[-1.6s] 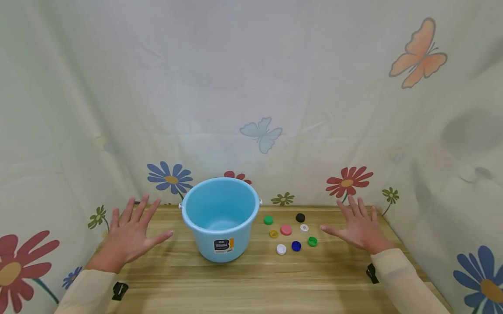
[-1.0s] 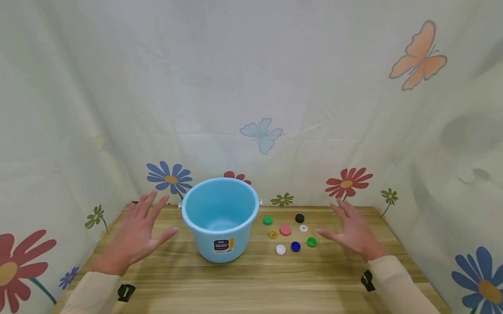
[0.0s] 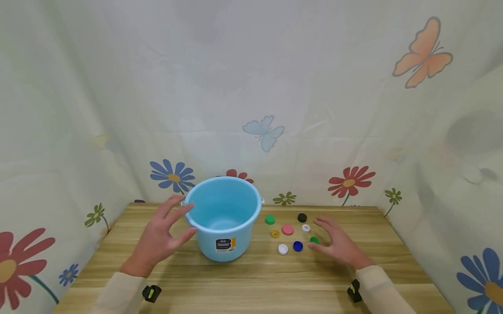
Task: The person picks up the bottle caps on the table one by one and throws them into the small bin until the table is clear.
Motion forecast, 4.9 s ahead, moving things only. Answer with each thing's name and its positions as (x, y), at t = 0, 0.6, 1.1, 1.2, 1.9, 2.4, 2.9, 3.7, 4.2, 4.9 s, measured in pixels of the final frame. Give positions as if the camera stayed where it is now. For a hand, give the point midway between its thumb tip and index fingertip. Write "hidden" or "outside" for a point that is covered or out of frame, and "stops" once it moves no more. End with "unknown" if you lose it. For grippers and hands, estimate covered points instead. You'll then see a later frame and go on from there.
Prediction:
left hand: (192, 216) (196, 219) (197, 223) (197, 223) (198, 225) stops

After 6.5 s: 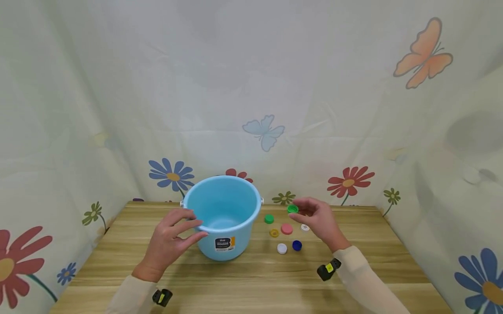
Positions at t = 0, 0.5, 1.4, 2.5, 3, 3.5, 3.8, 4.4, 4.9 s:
green bottle cap: (292, 209) (288, 205) (279, 201) (266, 196) (257, 194) (252, 194) (249, 194) (247, 193) (245, 194)
right hand: (286, 208) (282, 205) (273, 200) (260, 195) (252, 193) (247, 193) (245, 193) (242, 192) (240, 192)

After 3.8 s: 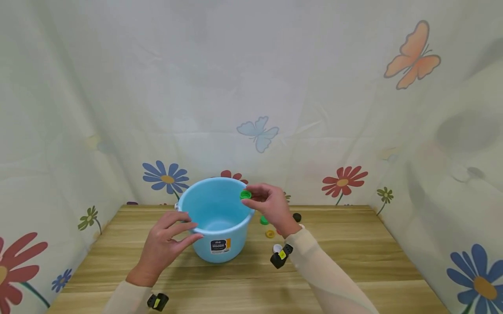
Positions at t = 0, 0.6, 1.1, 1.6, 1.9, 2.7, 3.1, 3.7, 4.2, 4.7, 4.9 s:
right hand: (240, 194) (238, 193) (235, 193) (234, 193) (235, 190) (240, 190) (244, 190) (253, 193) (262, 196) (271, 200) (274, 202)

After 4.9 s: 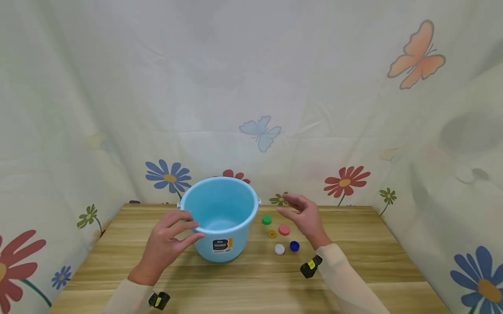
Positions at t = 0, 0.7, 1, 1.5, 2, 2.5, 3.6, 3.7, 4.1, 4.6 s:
right hand: (277, 202) (290, 208) (293, 211) (297, 215) (297, 219) (296, 220) (295, 224) stops

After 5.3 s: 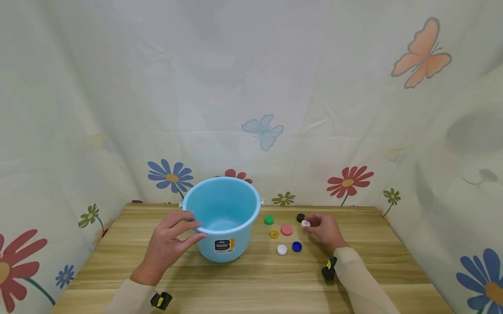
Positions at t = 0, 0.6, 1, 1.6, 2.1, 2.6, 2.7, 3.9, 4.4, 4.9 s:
small white bottle cap: (305, 223) (302, 220) (297, 218) (286, 207) (277, 201) (268, 199) (266, 199) (252, 197) (252, 196) (248, 194)
right hand: (297, 222) (294, 218) (290, 216) (280, 207) (270, 201) (262, 199) (260, 198) (247, 196) (246, 195) (243, 194)

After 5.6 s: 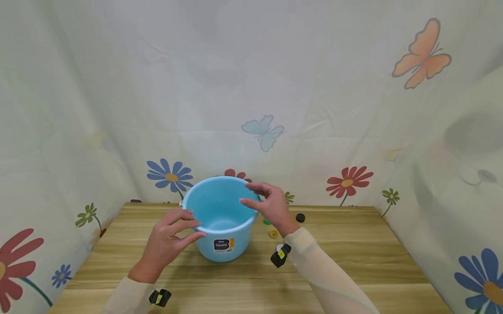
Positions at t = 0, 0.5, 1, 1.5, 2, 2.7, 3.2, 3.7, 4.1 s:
right hand: (241, 192) (244, 192) (252, 190) (266, 191) (279, 196) (290, 204) (291, 209) stops

